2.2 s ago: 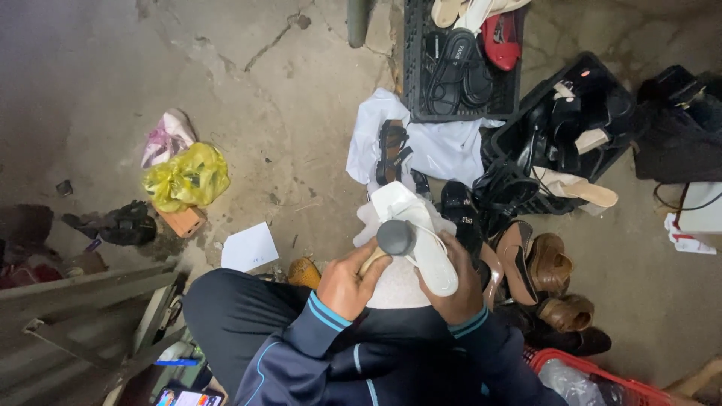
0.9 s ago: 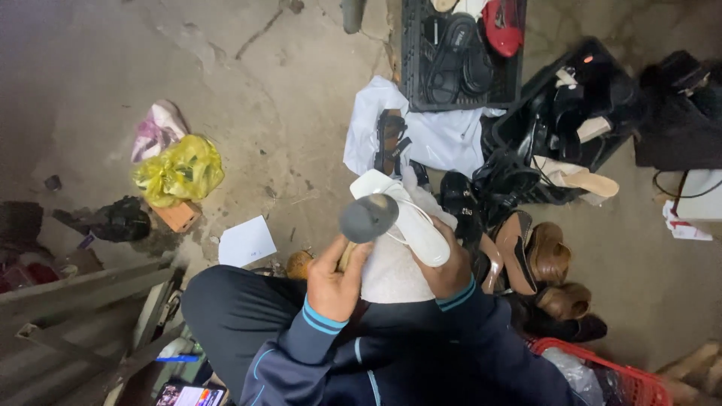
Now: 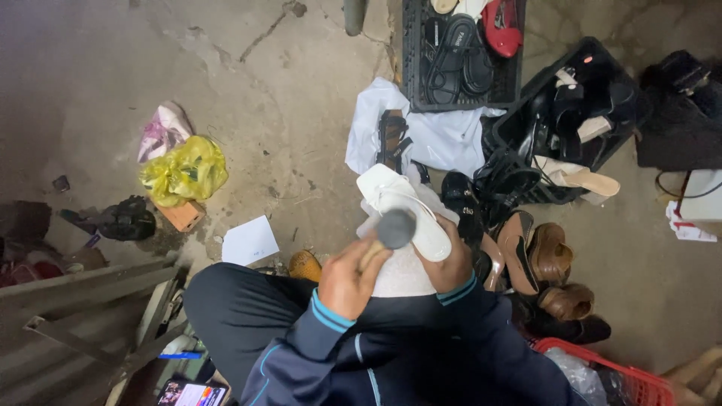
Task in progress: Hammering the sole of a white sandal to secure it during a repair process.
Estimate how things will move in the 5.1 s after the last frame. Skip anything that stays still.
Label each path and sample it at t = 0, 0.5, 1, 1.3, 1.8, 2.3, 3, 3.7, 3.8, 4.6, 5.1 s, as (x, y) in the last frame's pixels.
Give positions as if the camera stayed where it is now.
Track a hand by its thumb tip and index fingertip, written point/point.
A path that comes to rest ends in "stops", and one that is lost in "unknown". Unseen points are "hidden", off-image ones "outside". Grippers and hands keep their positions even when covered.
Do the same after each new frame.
rubber mallet with wooden handle: (393, 232) (394, 243) (394, 253) (404, 259) (411, 269) (414, 269) (405, 255) (412, 260) (410, 253) stops
left hand: (384, 249)/(377, 230) (387, 265)/(384, 241) (390, 272)/(391, 259) (393, 279)/(384, 281) (399, 285)/(401, 268) (397, 284)/(398, 265) (397, 275)/(399, 254) (401, 280)/(401, 255) (402, 278)/(398, 248) (404, 274)/(399, 244) (394, 271)/(389, 269)

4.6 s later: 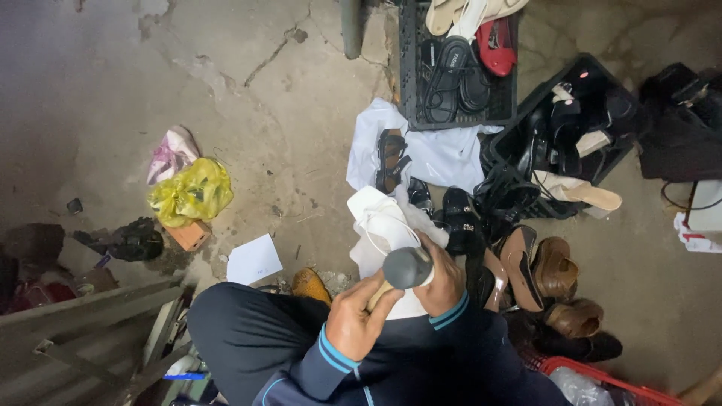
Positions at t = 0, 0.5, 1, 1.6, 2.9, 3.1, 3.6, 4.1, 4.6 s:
rubber mallet with wooden handle: (404, 271) (402, 272) (395, 278) (396, 266) (412, 266) (410, 266) (390, 227) (394, 226) (392, 217)
white strappy heeled sandal: (389, 230) (389, 231) (376, 248) (393, 247) (396, 245) (395, 242) (411, 255) (412, 253) (435, 272)
left hand: (397, 297)/(393, 267) (388, 295)/(383, 292) (387, 299)/(385, 270) (388, 288)/(388, 265) (405, 286)/(405, 276) (403, 287)/(407, 278) (385, 243)/(380, 235) (386, 241)/(379, 227) (385, 243)/(377, 216)
right hand: (408, 265)/(419, 235) (405, 269)/(418, 235) (393, 278)/(404, 243) (413, 280)/(421, 245) (417, 281)/(426, 246) (416, 281)/(426, 246) (421, 277)/(427, 241) (420, 279)/(432, 241) (442, 300)/(458, 259)

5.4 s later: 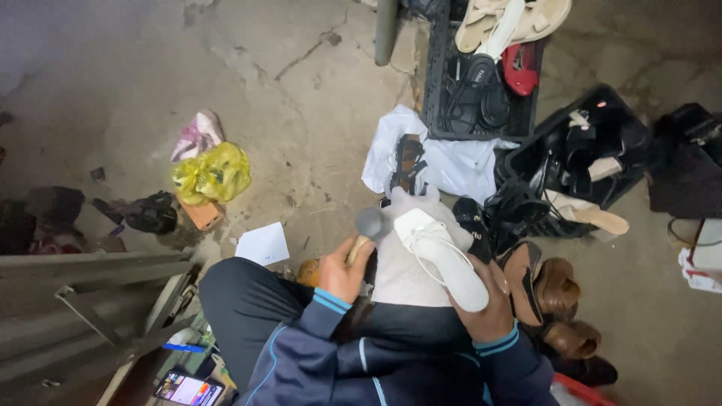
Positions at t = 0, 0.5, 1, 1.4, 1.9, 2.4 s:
rubber mallet with wooden handle: (370, 227) (181, 270) (214, 288) (267, 265) (272, 245) hidden
white strappy heeled sandal: (441, 258) (442, 262) (448, 250) (433, 234) (433, 232) (427, 227)
left hand: (370, 246)/(359, 238) (213, 299)/(230, 319) (219, 301)/(224, 307) (268, 282)/(268, 283) (280, 269)/(271, 255) (278, 230)/(272, 223)
right hand: (447, 291)/(468, 254) (447, 294)/(470, 258) (452, 278)/(476, 252) (435, 265)/(460, 234) (433, 265)/(462, 236) (430, 259)/(455, 226)

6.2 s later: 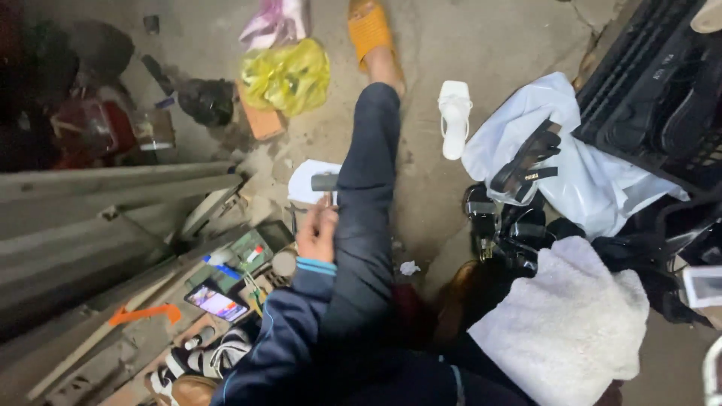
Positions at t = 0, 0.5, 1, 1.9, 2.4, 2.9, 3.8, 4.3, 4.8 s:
rubber mallet with wooden handle: (325, 184) (335, 184) (330, 191) (397, 209) (583, 320) (605, 352) (601, 317) outside (592, 395)
white strappy heeled sandal: (713, 372) (673, 380) (634, 388) (635, 377) outside (693, 403) (645, 363) (627, 331) (627, 340)
left hand: (334, 214)/(325, 201) (338, 236)/(328, 232) (342, 238)/(327, 235) (388, 256)/(389, 246) (566, 364)/(537, 376) (579, 380)/(542, 393) (582, 343)/(567, 356) outside outside

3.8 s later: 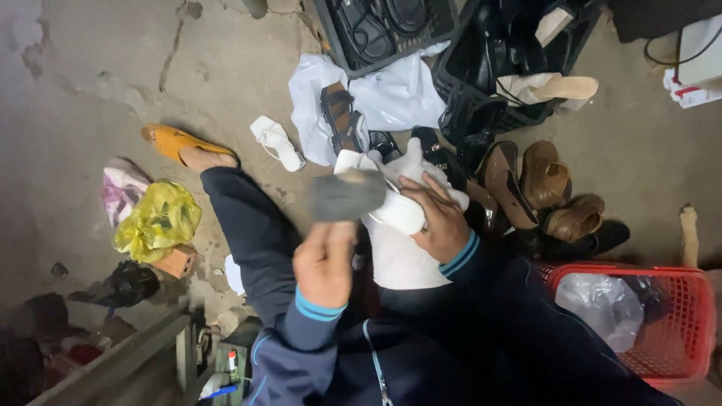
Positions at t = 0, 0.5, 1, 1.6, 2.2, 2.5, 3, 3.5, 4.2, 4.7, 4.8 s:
rubber mallet with wooden handle: (346, 197) (399, 218) (373, 251) (382, 219) (365, 220) (364, 227) (358, 221) (358, 212) (371, 204) (369, 198) (352, 192)
white strappy heeled sandal: (386, 200) (371, 187) (385, 189) (409, 191) (420, 193) (418, 199) (411, 206) (436, 222) (440, 236) (440, 232) (440, 226)
left hand: (345, 225)/(352, 239) (380, 248)/(388, 234) (361, 276)/(374, 276) (375, 245)/(373, 239) (359, 243)/(357, 261) (358, 252)/(359, 270) (357, 246)/(354, 271) (355, 237)/(350, 225) (368, 231)/(357, 209) (366, 224)/(353, 207) (355, 220)/(348, 245)
right hand: (403, 217)/(403, 195) (404, 208)/(398, 184) (410, 211)/(413, 190) (420, 222)/(438, 199) (434, 229)/(453, 205) (430, 230)/(448, 206) (429, 235)/(437, 209) (463, 256)/(470, 224) (467, 264)/(461, 233) (468, 261)/(465, 226) (472, 255)/(468, 222)

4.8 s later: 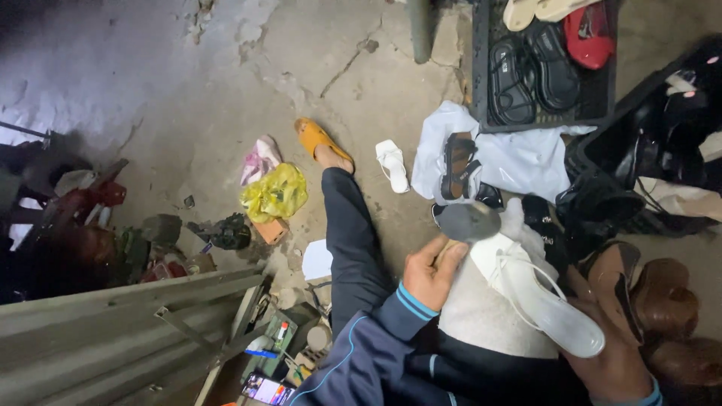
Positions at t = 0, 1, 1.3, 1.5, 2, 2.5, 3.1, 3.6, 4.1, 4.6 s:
rubber mallet with wooden handle: (467, 223) (462, 221) (489, 222) (494, 225) (493, 237) (490, 242) (508, 287) (468, 224) (501, 232) (509, 274)
white strappy heeled sandal: (532, 293) (515, 283) (516, 282) (517, 282) (522, 286) (507, 265) (512, 264) (489, 243) (477, 226) (486, 230)
left hand: (461, 247)/(444, 267) (453, 246)/(452, 249) (475, 243)/(477, 249) (481, 246)/(479, 232) (476, 254)/(479, 248) (474, 261)/(477, 258) (489, 299)/(494, 304) (456, 238)/(459, 252) (487, 252)/(484, 241) (494, 293)/(490, 280)
right hand: (559, 337)/(566, 301) (534, 324)/(547, 290) (526, 308)/(539, 281) (526, 307)/(540, 282) (527, 305)/(548, 278) (511, 289)/(526, 269) (524, 313)/(547, 285) (497, 265)/(510, 239) (494, 261)/(514, 255) (513, 263)/(519, 237)

